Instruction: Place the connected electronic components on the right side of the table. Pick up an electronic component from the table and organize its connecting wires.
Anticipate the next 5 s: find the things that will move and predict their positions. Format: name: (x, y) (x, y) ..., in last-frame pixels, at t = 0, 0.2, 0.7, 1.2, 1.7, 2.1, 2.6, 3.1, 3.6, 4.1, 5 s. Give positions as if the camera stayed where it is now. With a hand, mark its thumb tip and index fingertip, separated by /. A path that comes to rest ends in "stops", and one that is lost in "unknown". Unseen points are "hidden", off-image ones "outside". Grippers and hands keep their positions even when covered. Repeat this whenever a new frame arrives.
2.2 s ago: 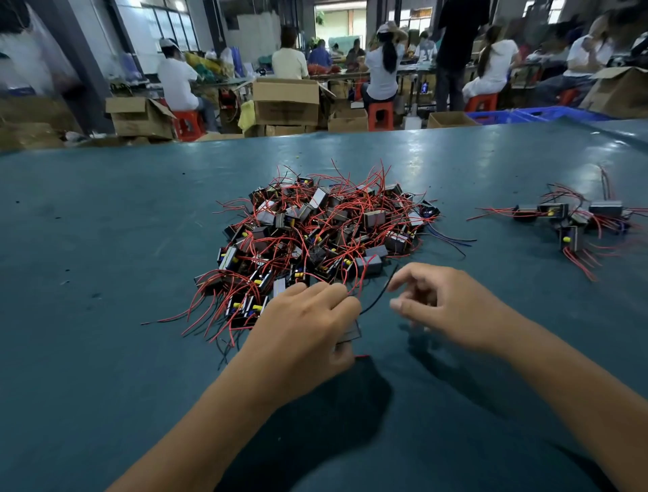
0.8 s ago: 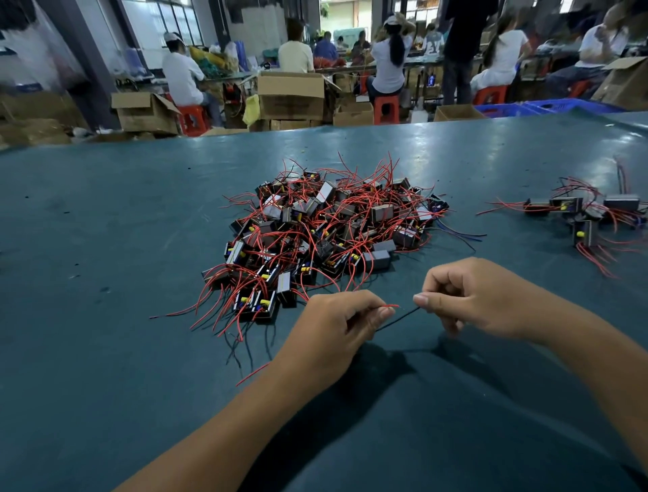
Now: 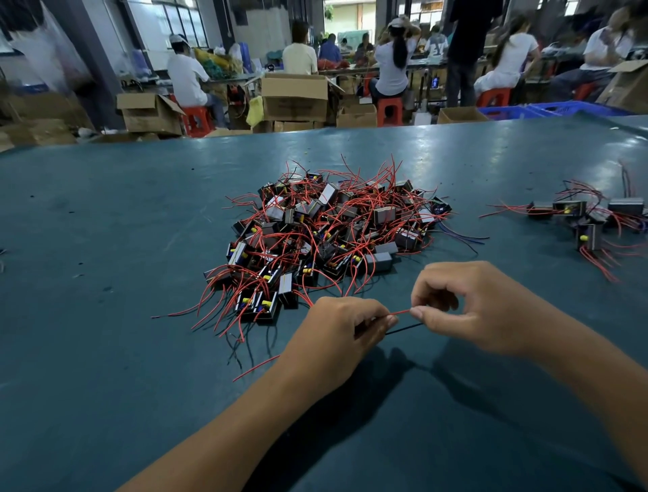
black box component with yellow part and wires: (238, 254) (238, 254) (238, 254) (238, 254) (240, 249) (228, 155) (393, 269) (399, 294) (427, 263) (432, 260) (435, 318)
left hand: (392, 314)/(387, 323) (392, 315)/(387, 323) (389, 322)/(375, 329) (348, 276)/(351, 277) (246, 253)/(233, 252) (232, 162)/(220, 157) (385, 265)/(406, 274) (396, 290)/(399, 311) (350, 270)/(373, 270) (349, 269)/(367, 266) (387, 295)/(381, 309)
right hand: (414, 312)/(424, 316) (416, 313)/(427, 317) (417, 321)/(428, 326) (430, 293)/(444, 298) (413, 305)/(422, 310) (412, 300)/(419, 305) (412, 299)/(403, 264) (405, 311)/(389, 267) (432, 278)/(434, 258) (439, 275)/(442, 257) (408, 283)/(401, 274)

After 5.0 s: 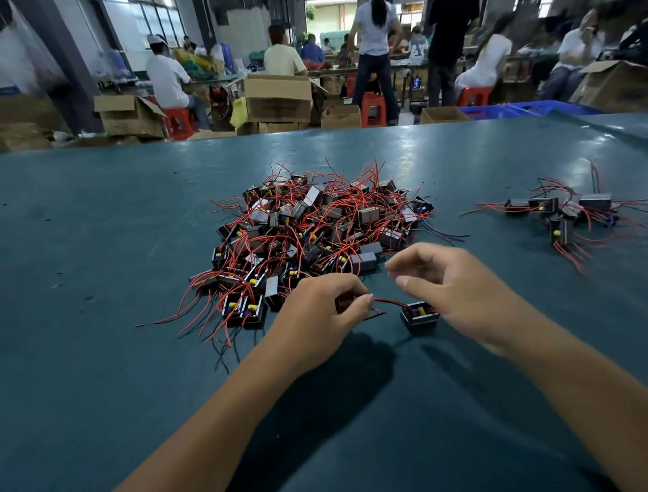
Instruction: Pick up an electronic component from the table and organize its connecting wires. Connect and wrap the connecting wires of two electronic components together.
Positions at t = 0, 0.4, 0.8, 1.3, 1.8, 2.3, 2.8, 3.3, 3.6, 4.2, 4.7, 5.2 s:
black box component with yellow part and wires: (419, 315) (411, 316) (418, 318) (418, 321) (406, 321) (397, 328) (395, 327) hidden hidden hidden hidden (405, 313)
left hand: (372, 295)/(367, 308) (366, 288)/(362, 308) (361, 310)/(351, 319) (343, 289)/(345, 299) (354, 285)/(351, 297) (358, 284)/(355, 299) (319, 273)/(328, 271) (362, 297)/(358, 294) (360, 293)/(362, 300) (363, 289)/(363, 300) (363, 296)/(359, 292) (357, 286)/(349, 312)
right hand: (393, 282)/(385, 273) (386, 299)/(386, 300) (390, 294)/(392, 300) (395, 296)/(394, 300) (383, 293)/(384, 295) (375, 289)/(374, 289) (374, 287)/(373, 286) (373, 290)/(373, 292) (376, 290)/(371, 288) (370, 284)/(368, 285) (366, 287)/(367, 294) (364, 302)/(363, 305)

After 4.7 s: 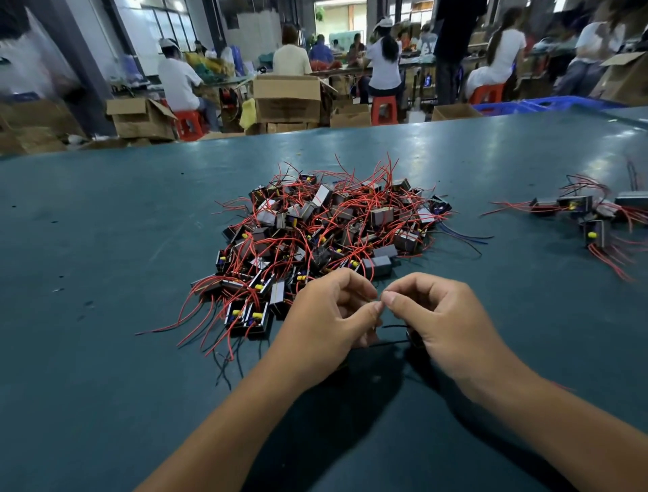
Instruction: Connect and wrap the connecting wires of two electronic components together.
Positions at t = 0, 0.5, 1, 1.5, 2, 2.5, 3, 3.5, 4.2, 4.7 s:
black box component with yellow part and wires: hidden (427, 325) (423, 337) (425, 333) (420, 343) (420, 338) (415, 344) (412, 347) (412, 349) (419, 345)
left hand: (377, 304)/(373, 300) (370, 293)/(362, 323) (369, 305)/(371, 300) (374, 300)/(370, 306) (363, 299)/(362, 313) (365, 309)/(368, 301) (367, 305)/(364, 300) (368, 299)/(367, 299) (377, 297)/(371, 302) (375, 297)/(369, 320)
right hand: (380, 294)/(381, 303) (379, 311)/(378, 315) (378, 309)/(381, 315) (378, 312)/(379, 316) (376, 316)/(378, 323) (377, 312)/(378, 318) (375, 314)/(376, 318) (377, 314)/(378, 317) (375, 309)/(379, 315) (379, 313)/(382, 318)

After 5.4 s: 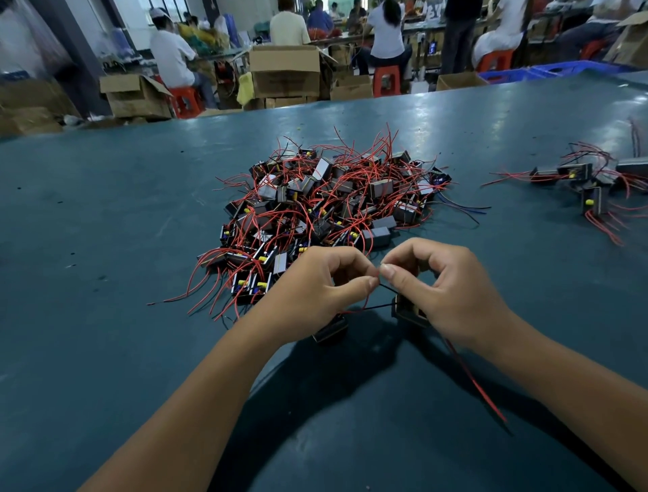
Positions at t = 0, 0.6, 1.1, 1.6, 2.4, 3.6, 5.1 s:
black box component with yellow part and wires: (410, 310) (404, 311) (402, 311) (420, 293) (411, 292) hidden hidden
left hand: (373, 279)/(372, 285) (362, 277)/(346, 259) (389, 315)/(380, 295) (364, 297)/(360, 286) (360, 281)/(351, 286) (375, 271)/(373, 280) (379, 272)/(379, 282)
right hand: (381, 267)/(382, 274) (404, 245)/(414, 237) (395, 329)/(383, 275) (417, 300)/(405, 269) (378, 287)/(383, 291) (390, 262)/(387, 269) (383, 265)/(386, 265)

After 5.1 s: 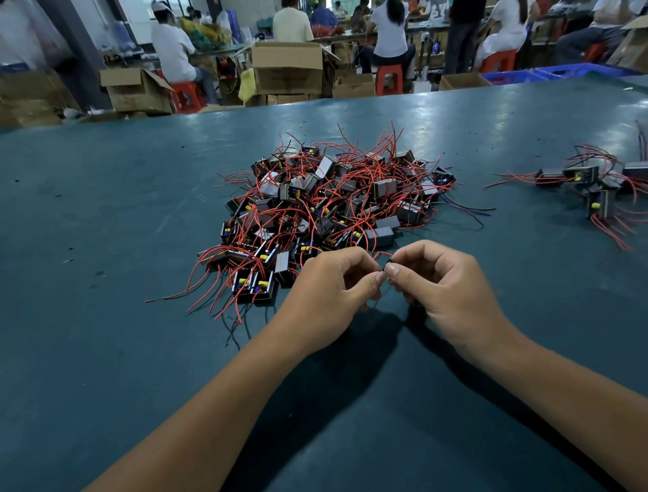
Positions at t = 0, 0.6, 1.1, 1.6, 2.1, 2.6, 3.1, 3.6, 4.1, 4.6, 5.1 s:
black box component with yellow part and wires: hidden hidden hidden hidden (418, 284) (414, 289) (410, 290) stops
left hand: (381, 273)/(382, 284) (382, 262)/(379, 256) (378, 267)/(369, 281) (366, 274)/(359, 299) (362, 274)/(368, 269) (376, 276)/(375, 274) (376, 281)/(372, 283) (376, 277)/(370, 290) (366, 287)/(362, 299) (372, 278)/(376, 271) (378, 278)/(373, 276)
right hand: (386, 266)/(388, 266) (383, 270)/(384, 272) (385, 281)/(380, 280) (379, 282)/(385, 284) (382, 281)/(387, 283) (385, 285)/(383, 287) (381, 287)/(384, 288) (384, 286)/(388, 286) (380, 282)/(387, 289) (387, 281)/(389, 282) (386, 284)/(390, 286)

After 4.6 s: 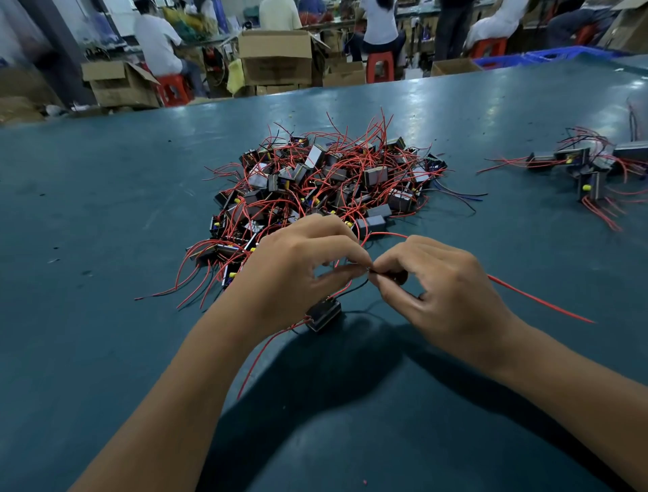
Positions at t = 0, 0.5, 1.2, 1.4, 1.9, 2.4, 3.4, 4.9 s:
black box component with yellow part and wires: (398, 276) (398, 279) (396, 278) (397, 279) (396, 278) (406, 276) (424, 271) (421, 285)
left hand: (363, 267)/(367, 260) (369, 267)/(364, 265) (360, 268)/(362, 271) (360, 266)/(362, 269) (365, 264)/(359, 274) (364, 259)/(358, 280) (353, 254)/(387, 251) (355, 261)/(354, 270)
right hand: (378, 269)/(380, 271) (377, 273)/(381, 274) (375, 276)/(377, 276) (374, 277)/(376, 276) (373, 275)/(373, 275) (374, 273)/(374, 275) (382, 267)/(384, 269) (400, 245)/(407, 254)

